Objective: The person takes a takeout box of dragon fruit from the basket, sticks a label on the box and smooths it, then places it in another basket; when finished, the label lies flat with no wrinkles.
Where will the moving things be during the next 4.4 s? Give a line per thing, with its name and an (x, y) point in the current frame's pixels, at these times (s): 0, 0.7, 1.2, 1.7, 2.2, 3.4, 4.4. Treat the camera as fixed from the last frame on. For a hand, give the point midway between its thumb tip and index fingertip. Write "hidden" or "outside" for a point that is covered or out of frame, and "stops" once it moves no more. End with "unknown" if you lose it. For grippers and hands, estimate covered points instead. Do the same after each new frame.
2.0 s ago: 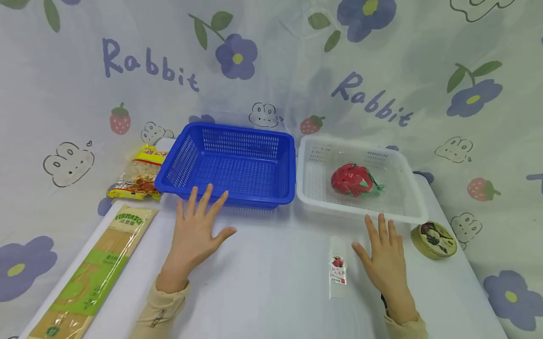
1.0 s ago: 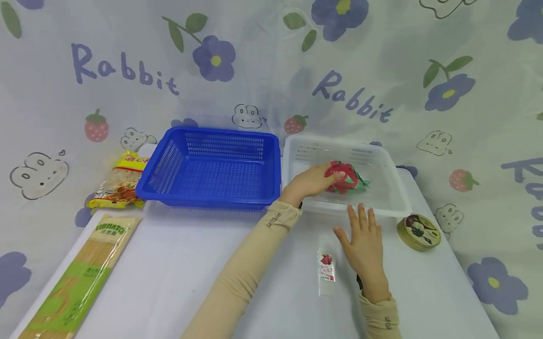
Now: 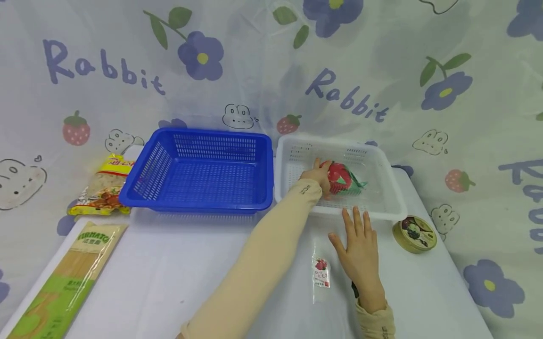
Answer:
clear takeout box of dragon fruit: (344, 177) (347, 174) (348, 168) (349, 163) (353, 168) (272, 227) (249, 268)
left hand: (326, 179) (325, 172) (329, 159) (322, 152) (317, 156) (228, 257) (213, 275)

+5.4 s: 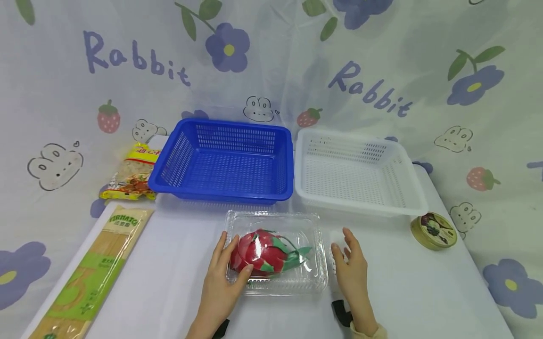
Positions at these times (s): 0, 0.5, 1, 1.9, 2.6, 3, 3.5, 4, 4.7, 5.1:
dragon fruit label sticker: (341, 266) (341, 266) (343, 258) (306, 269) (289, 276) (291, 277) (302, 274) (298, 273) (273, 260) (274, 260)
white label backing strip: (335, 256) (335, 256) (345, 262) (304, 268) (288, 274) (292, 273) (297, 255) (338, 254) (353, 266) (355, 265)
left hand: (239, 253) (239, 253) (240, 254) (267, 252) (283, 261) (282, 267) (296, 280) (293, 277) (270, 249) (268, 250)
right hand: (336, 239) (340, 248) (338, 248) (301, 255) (283, 264) (288, 258) (300, 251) (351, 238) (354, 250) (351, 259)

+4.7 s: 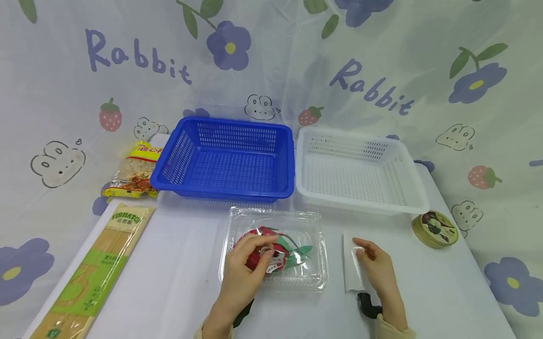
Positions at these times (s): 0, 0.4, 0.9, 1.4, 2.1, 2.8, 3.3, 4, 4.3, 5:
dragon fruit label sticker: (274, 258) (274, 258) (274, 258) (279, 256) (279, 251) (275, 250) (271, 247) (276, 246) (274, 241) (275, 241)
left hand: (271, 247) (269, 248) (269, 248) (275, 247) (276, 250) (274, 248) (262, 244) (262, 255) (266, 250) (260, 243)
right hand: (354, 248) (351, 257) (333, 248) (281, 268) (278, 261) (276, 260) (276, 263) (274, 255) (270, 245) (276, 246)

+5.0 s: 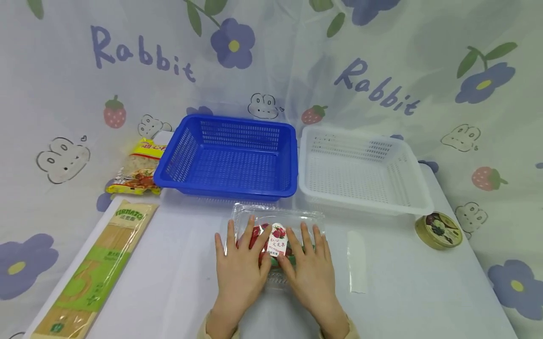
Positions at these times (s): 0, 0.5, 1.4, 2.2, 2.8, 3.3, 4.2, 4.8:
clear takeout box of dragon fruit: (277, 245) (277, 245) (274, 247) (251, 227) (244, 172) (248, 149) (255, 142) (250, 146)
dragon fruit label sticker: (277, 240) (278, 241) (274, 243) (249, 219) (242, 156) (249, 127) (250, 126) (246, 132)
left hand: (262, 242) (242, 240) (248, 264) (216, 249) (209, 194) (214, 145) (226, 127) (222, 131)
right hand: (279, 245) (297, 247) (302, 258) (284, 247) (280, 176) (285, 159) (252, 208) (252, 210)

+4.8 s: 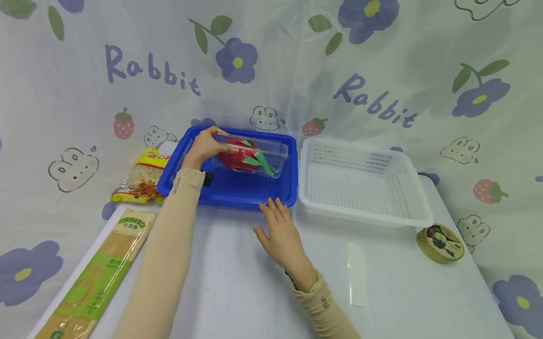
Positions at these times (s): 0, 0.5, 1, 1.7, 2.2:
clear takeout box of dragon fruit: (251, 155) (247, 157) (247, 165) (249, 165) (251, 170)
dragon fruit label sticker: (248, 142) hidden hidden (246, 156) (246, 161)
left hand: (224, 141) (219, 138) (217, 145) (217, 156) (216, 161)

